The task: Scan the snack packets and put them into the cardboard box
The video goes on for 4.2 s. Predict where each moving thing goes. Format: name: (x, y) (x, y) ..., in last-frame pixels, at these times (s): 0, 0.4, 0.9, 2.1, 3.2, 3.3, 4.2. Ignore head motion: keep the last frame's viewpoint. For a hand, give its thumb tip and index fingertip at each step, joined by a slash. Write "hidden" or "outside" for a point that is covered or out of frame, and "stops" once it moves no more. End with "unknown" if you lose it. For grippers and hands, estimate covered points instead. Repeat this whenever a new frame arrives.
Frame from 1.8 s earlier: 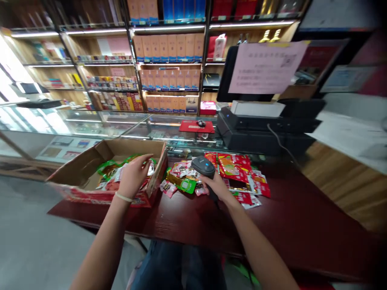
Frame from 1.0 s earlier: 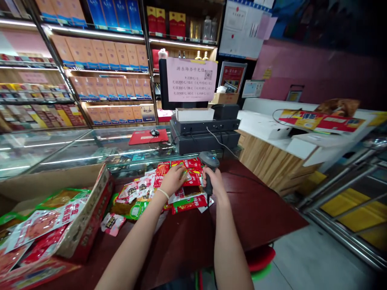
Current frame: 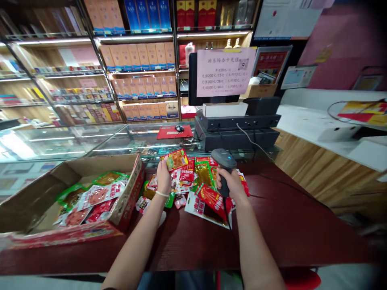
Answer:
gray barcode scanner: (224, 160) (208, 166) (199, 171) (160, 158) (217, 143) (213, 142) (184, 149)
orange snack packet with red border: (176, 160) (171, 161) (172, 161) (76, 186) (83, 183) stops
long red snack packet: (187, 171) (187, 171) (187, 171) hidden (190, 166) (186, 164) (158, 149)
left hand: (164, 159)/(168, 164) (167, 169)/(164, 166) (167, 169)/(164, 166) (88, 188)/(93, 179) (191, 176)/(192, 165) (185, 168)/(186, 162) (145, 150)/(147, 150)
right hand: (217, 168)/(218, 172) (201, 174)/(207, 182) (194, 180)/(199, 186) (154, 170)/(159, 170) (210, 151)/(213, 154) (206, 151)/(210, 153) (177, 160)/(185, 163)

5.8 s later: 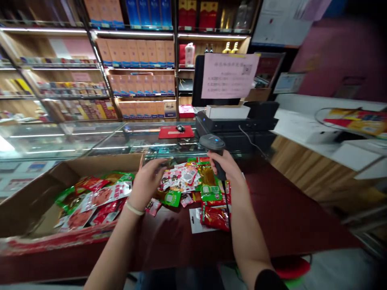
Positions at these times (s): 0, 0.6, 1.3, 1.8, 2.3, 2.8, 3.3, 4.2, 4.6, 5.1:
gray barcode scanner: (213, 145) (246, 144) (243, 142) (235, 140) (203, 145) (207, 144) (218, 141) (219, 141) (207, 144) (185, 158)
large green snack packet: (209, 182) (210, 183) (212, 181) (189, 158) (160, 153) (164, 160) (183, 179) (164, 157) (156, 150) (149, 146)
left hand: (164, 168)/(167, 161) (210, 181)/(209, 164) (206, 163)/(204, 162) (178, 151)/(176, 148) (153, 159)/(154, 153) (154, 157)/(151, 148) (172, 171)/(179, 170) (171, 160)/(170, 158) (154, 149)/(155, 149) (147, 145)/(145, 147)
right hand: (207, 154)/(211, 158) (238, 151)/(239, 155) (236, 149)/(237, 152) (226, 148)/(227, 151) (196, 156)/(199, 159) (199, 154)/(202, 156) (211, 151)/(213, 151) (210, 150)/(213, 151) (198, 155)/(203, 157) (182, 170)/(188, 169)

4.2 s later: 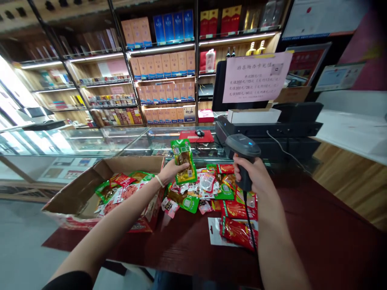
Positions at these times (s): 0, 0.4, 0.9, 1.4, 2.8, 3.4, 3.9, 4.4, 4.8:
gray barcode scanner: (243, 148) (229, 151) (205, 164) (225, 154) (292, 151) (257, 147) (215, 168) (221, 162) (225, 152)
large green snack packet: (184, 161) (178, 154) (171, 150) (133, 155) (125, 194) stops
long red snack packet: (226, 168) (226, 168) (226, 168) (226, 168) (239, 169) (187, 164) (183, 173) (185, 171) (157, 155)
left hand: (191, 164)/(190, 163) (174, 153)/(175, 152) (169, 149)/(167, 150) (128, 154)/(128, 153) (232, 176)/(235, 167) (191, 169)/(187, 168) (188, 173)/(185, 171) (191, 173)/(185, 172) (153, 163)/(147, 152)
right hand: (233, 157)/(236, 158) (219, 161)/(224, 164) (201, 175)/(208, 175) (217, 166)/(225, 172) (280, 159)/(280, 163) (246, 157)/(251, 161) (214, 181)/(215, 173) (217, 173)/(226, 175) (216, 164)/(221, 166)

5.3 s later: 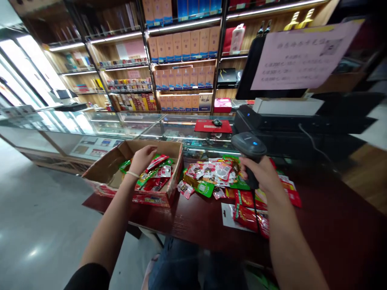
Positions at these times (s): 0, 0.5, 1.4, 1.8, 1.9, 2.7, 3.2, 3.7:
gray barcode scanner: (249, 147) (323, 200) (323, 240) (269, 228) (266, 227) (250, 226) (243, 213) (237, 202)
long red snack packet with gold print: (250, 219) (250, 219) (221, 185) (208, 181) (208, 181) (207, 179) (177, 157) (126, 174)
left hand: (156, 151)/(158, 149) (234, 194)/(236, 185) (219, 185)/(223, 188) (205, 182)/(205, 184) (205, 182)/(205, 184) (210, 186)/(208, 187) (170, 170)/(167, 164) (149, 174)/(152, 168)
right hand: (238, 158)/(244, 166) (303, 210)/(313, 226) (301, 246)/(312, 270) (254, 234)/(263, 239) (251, 234)/(260, 237) (236, 236)/(244, 231) unknown

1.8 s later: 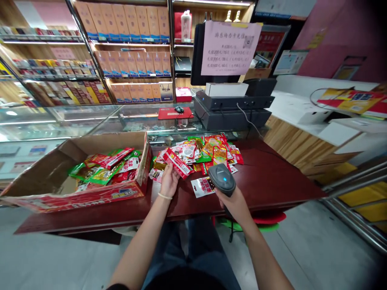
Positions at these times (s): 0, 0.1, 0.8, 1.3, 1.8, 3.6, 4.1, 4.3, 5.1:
gray barcode scanner: (222, 180) (220, 180) (209, 183) (204, 176) (199, 169) (239, 195) (232, 185) (229, 181) (215, 164)
long red snack packet with gold print: (177, 163) (177, 163) (176, 161) (142, 145) (78, 180) stops
white-edged dark snack packet: (204, 186) (204, 186) (204, 186) (204, 186) (204, 186) hidden (187, 159) (129, 144) (99, 170)
left hand: (173, 162)/(174, 164) (173, 162)/(174, 165) (177, 165)/(176, 166) (132, 155)/(128, 149) (109, 166)/(112, 160) unknown
right hand: (213, 188)/(219, 189) (211, 188)/(217, 189) (201, 194)/(207, 189) unknown

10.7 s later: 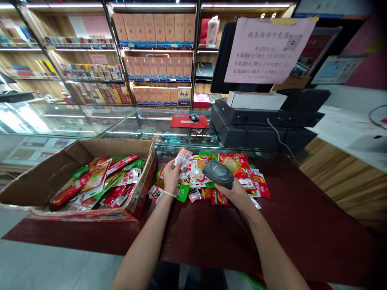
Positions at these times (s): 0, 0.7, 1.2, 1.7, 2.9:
gray barcode scanner: (217, 173) (225, 171) (224, 171) (230, 167) (222, 172)
small pink-white snack packet: (183, 159) (117, 144) hidden hidden hidden
small pink-white snack packet: hidden (167, 174) (167, 174) (180, 168) (179, 162)
left hand: (182, 161)/(181, 159) (109, 156)/(111, 144) (139, 161)/(143, 154) (189, 178)/(186, 166) (178, 164)/(177, 165)

